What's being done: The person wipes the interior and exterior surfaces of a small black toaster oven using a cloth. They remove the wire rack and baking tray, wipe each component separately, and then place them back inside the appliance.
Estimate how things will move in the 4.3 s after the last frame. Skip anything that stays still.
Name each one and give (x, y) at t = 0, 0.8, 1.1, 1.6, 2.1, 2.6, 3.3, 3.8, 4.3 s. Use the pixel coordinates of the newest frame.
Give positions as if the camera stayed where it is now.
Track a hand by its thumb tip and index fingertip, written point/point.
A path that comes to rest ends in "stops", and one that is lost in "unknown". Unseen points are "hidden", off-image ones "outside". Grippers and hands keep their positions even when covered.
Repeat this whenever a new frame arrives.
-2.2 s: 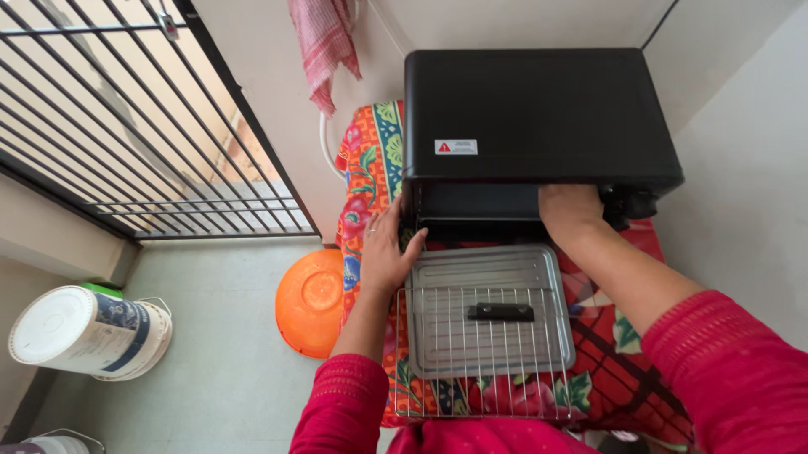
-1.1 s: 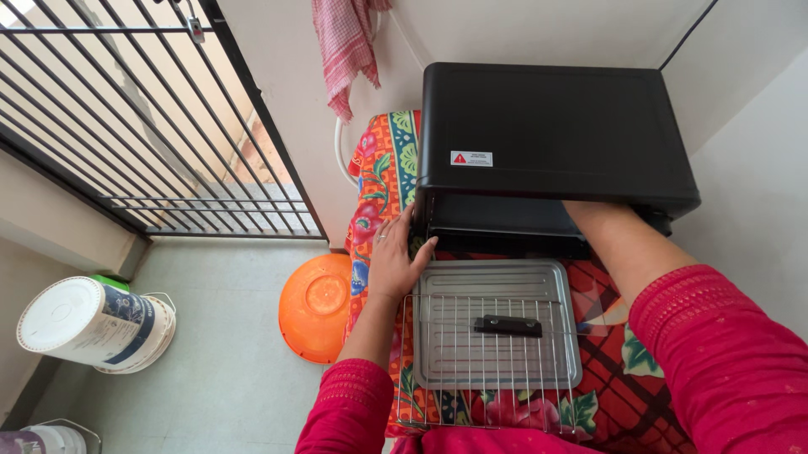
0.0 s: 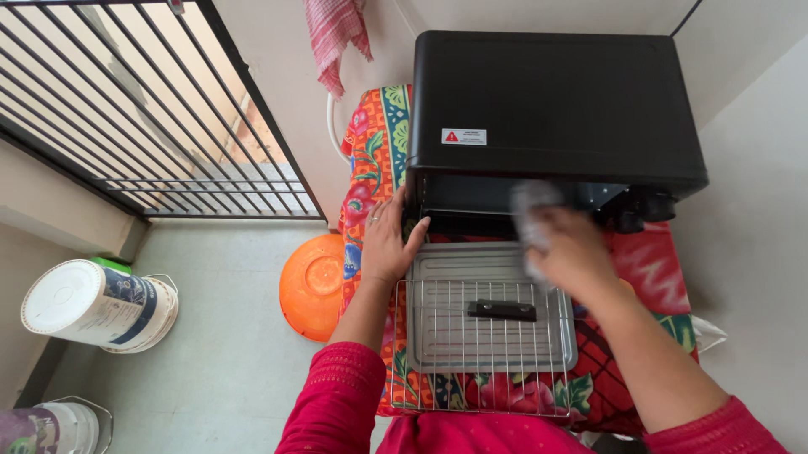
light grey cloth: (533, 221) (495, 214) (449, 218) (503, 213) (506, 213) (480, 215) (442, 225) (434, 227) (440, 196)
left hand: (426, 220)/(401, 184) (415, 207)/(405, 180) stops
right hand: (533, 250)/(530, 209) (547, 208)/(540, 189) (444, 261)/(440, 231) (492, 240)/(485, 207) (493, 219)/(493, 195) (470, 219)/(471, 200) (442, 209)/(436, 194) (437, 195)/(433, 186) (425, 141)/(426, 133)

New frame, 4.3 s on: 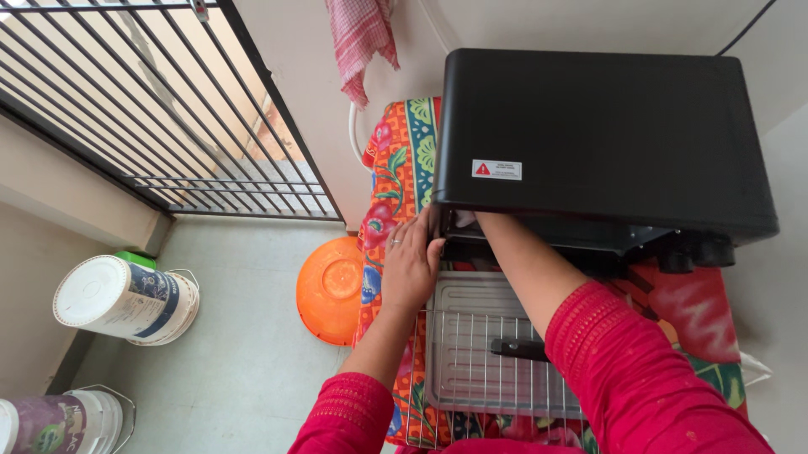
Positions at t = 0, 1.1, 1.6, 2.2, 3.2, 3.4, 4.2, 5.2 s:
light grey cloth: (465, 219) (489, 233) (467, 216) (462, 178) (493, 260) (482, 301) (610, 312) (557, 338)
metal wire rack: (497, 376) (497, 376) (497, 376) (497, 376) (497, 376) (497, 376) (505, 388) (466, 373)
grey baking tray: (510, 340) (510, 340) (510, 340) (510, 340) (510, 340) (510, 340) (516, 345) (478, 339)
left hand: (441, 237)/(425, 206) (443, 241)/(427, 210) (441, 239)/(425, 206) (444, 237)/(427, 209) (448, 240)/(431, 207) (450, 238)/(435, 207) (429, 301)/(421, 278) (406, 295)/(406, 301)
right hand: (450, 162)/(452, 154) (530, 188)/(531, 180) (463, 152)/(464, 147) (459, 226)/(445, 182) (492, 274)/(498, 243) (497, 332)/(475, 302) (601, 318)/(608, 283) (558, 379)/(543, 340)

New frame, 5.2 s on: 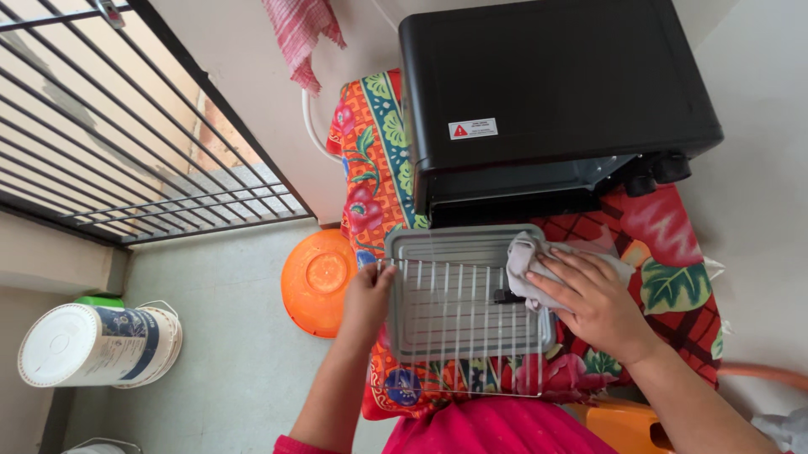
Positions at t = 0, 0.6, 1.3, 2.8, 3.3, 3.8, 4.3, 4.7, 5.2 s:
light grey cloth: (540, 269) (558, 269) (695, 137) (668, 144) (528, 82) (570, 30) (508, 76) (495, 28) (536, 86)
metal wire rack: (465, 325) (319, 339) (510, 115) (523, 95) (519, 97) (524, 93) stops
grey baking tray: (468, 293) (324, 313) (500, 91) (520, 86) (518, 87) (524, 84) stops
left hand: (393, 268)/(394, 274) (225, 287)/(225, 281) (365, 73)/(372, 68) (445, 77)/(417, 33) (456, 98)/(430, 60) (453, 95)/(432, 56) (460, 100)/(437, 60) (458, 87)/(436, 54) (466, 76)/(426, 53)
right hand: (548, 305)/(529, 273) (569, 287)/(567, 264) (720, 138)/(723, 105) (676, 128)/(701, 105) (525, 83)/(511, 59) (548, 40)/(544, 3) (486, 102)/(474, 58) (461, 48)/(451, 18) (479, 135)/(488, 100)

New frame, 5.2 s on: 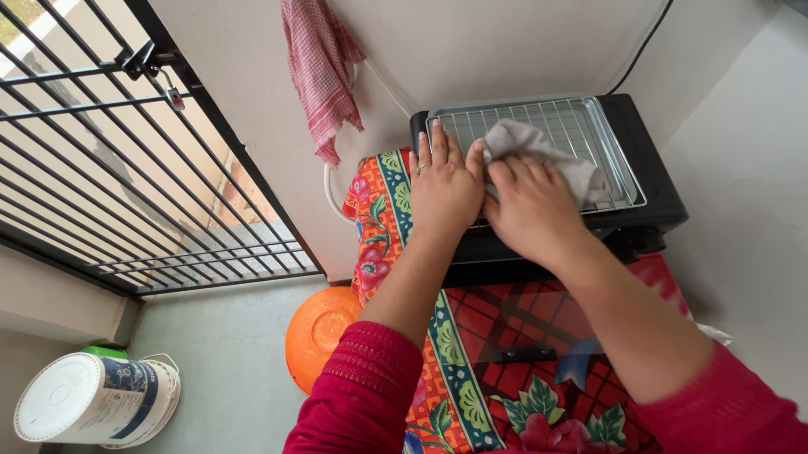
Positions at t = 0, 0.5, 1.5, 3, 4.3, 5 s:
light grey cloth: (540, 161) (510, 121) (539, 162) (558, 145) (520, 129) (521, 157)
left hand: (479, 149)/(445, 129) (486, 144)/(435, 108) (481, 143)/(441, 118) (462, 157)/(463, 122) (468, 158)/(459, 118) (466, 161)/(455, 125)
right hand: (490, 200)/(498, 170) (467, 151)/(457, 139) (486, 207)/(476, 187) (551, 162)/(549, 129) (492, 166)/(480, 142) (513, 164)/(528, 158)

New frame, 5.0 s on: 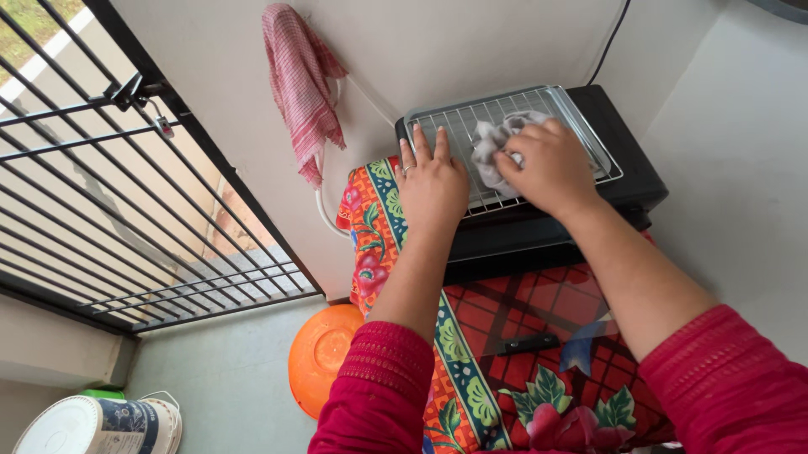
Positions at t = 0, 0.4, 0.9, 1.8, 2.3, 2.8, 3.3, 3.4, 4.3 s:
light grey cloth: (502, 151) (503, 137) (503, 163) (503, 121) (518, 160) (430, 131) (473, 120) (491, 118) (522, 106)
left hand: (451, 160)/(437, 128) (453, 161)/(439, 128) (450, 159)/(438, 127) (456, 162)/(442, 129) (453, 162)/(438, 129) (460, 167)/(452, 165) (458, 160)/(442, 129) stops
right hand: (495, 159)/(508, 152) (491, 163)/(501, 142) (502, 145)/(514, 146) (473, 150)/(462, 125) (499, 182)/(485, 169) (419, 125)/(419, 116) (475, 100)/(481, 98) (496, 90)/(507, 99) (540, 76)/(546, 94)

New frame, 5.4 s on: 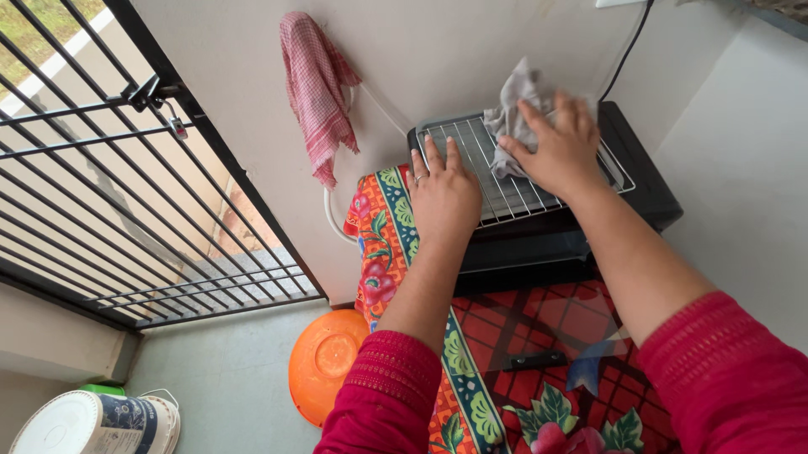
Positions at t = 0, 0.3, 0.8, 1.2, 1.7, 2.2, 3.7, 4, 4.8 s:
light grey cloth: (525, 116) (492, 152) (522, 156) (477, 164) (518, 173) (609, 175) (599, 195) (452, 233) (581, 147)
metal wire rack: (520, 166) (517, 164) (525, 165) (520, 166) (518, 166) (501, 162) (447, 104) (420, 82) (449, 105)
grey baking tray: (520, 161) (517, 159) (525, 160) (519, 161) (518, 162) (500, 158) (444, 97) (419, 74) (447, 96)
left hand: (460, 169)/(445, 140) (457, 169)/(442, 141) (463, 172)/(450, 139) (459, 173)/(445, 141) (453, 173)/(441, 142) (447, 170)/(435, 139) (389, 154)/(366, 147) (376, 155)/(353, 144) (392, 153)/(366, 137)
right hand: (506, 141)/(521, 110) (504, 165)/(496, 152) (533, 149)/(537, 137) (482, 174)/(479, 152) (530, 193)/(516, 178) (607, 175)/(607, 158) (593, 195)/(626, 166) (440, 212)/(445, 174) (575, 144)/(595, 115)

